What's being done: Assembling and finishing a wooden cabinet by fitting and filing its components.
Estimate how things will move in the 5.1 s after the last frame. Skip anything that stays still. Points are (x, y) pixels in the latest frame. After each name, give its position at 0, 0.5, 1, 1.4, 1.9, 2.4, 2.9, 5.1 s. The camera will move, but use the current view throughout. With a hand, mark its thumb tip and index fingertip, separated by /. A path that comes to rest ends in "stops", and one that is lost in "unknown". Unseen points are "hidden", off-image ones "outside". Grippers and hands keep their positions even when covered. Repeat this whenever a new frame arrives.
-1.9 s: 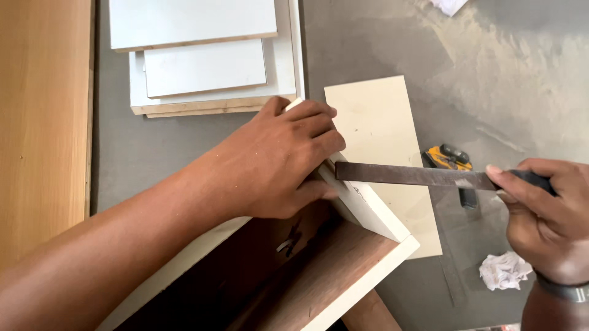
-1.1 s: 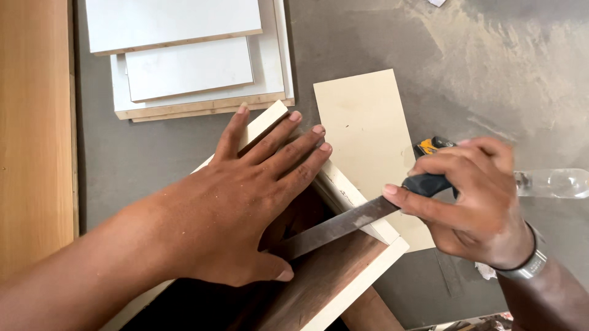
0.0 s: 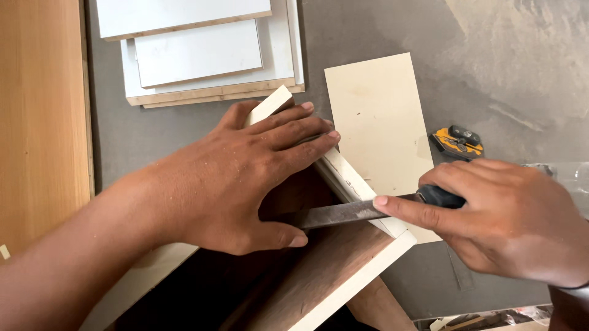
metal file with black and yellow handle: (410, 202) (403, 205) (421, 200) (419, 170) (434, 168) (423, 155) (436, 135) (318, 299)
open wooden cabinet box with cream edges: (239, 267) (245, 262) (241, 266) (234, 270) (233, 271) (211, 285) (214, 284) hidden
left hand: (303, 244)/(333, 135) (300, 246)/(338, 137) (314, 236)/(336, 142) (320, 207)/(327, 144) (318, 203)/(328, 144) (319, 209)/(329, 142) (322, 213)/(334, 138) unknown
right hand: (445, 202)/(385, 204) (452, 192)/(373, 207) (449, 190)/(394, 203) (451, 163)/(413, 172) (465, 177)/(415, 173) (465, 138)/(407, 154) (494, 132)/(438, 138) outside/(320, 293)

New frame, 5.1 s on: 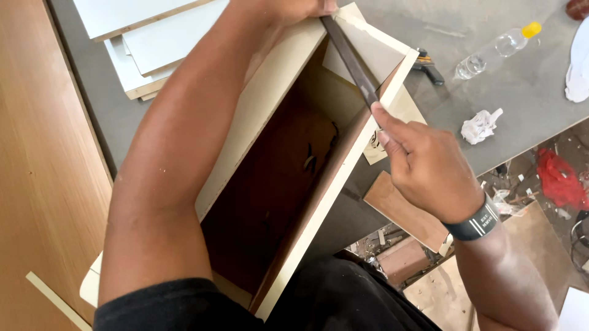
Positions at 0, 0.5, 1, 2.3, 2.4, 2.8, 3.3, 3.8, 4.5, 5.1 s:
metal file with black and yellow handle: (375, 106) (389, 103) (425, 66) (403, 21) (403, 19) (399, 30) (434, 3) (414, 13) outside outside
open wooden cabinet box with cream edges: hidden hidden (258, 165) (284, 155) (290, 142) (306, 107) (308, 102) (319, 72) (312, 84) (318, 84)
right hand: (390, 135)/(375, 103) (401, 133)/(385, 105) (425, 120)/(425, 86) (416, 21)/(392, 14) (418, 15)/(389, 12) (417, 26)/(382, 31) (455, 10)/(429, 6) (424, 3)/(402, 11) outside outside

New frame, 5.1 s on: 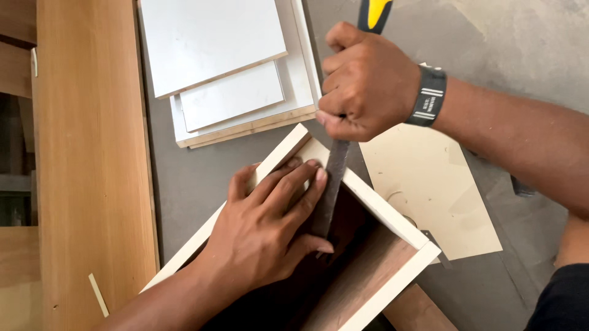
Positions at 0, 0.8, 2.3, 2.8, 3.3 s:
metal file with black and yellow handle: (346, 124) (340, 111) (365, 133) (499, 123) outside
open wooden cabinet box with cream edges: (258, 280) (260, 287) (260, 309) (239, 324) outside
left hand: (337, 243)/(324, 177) (339, 230)/(324, 172) (352, 254)/(343, 184) (387, 282)/(347, 186) (406, 273)/(349, 165)
right hand: (319, 111)/(358, 106) (315, 95)/(354, 93) (339, 116)/(377, 113) (487, 92)/(512, 116) outside

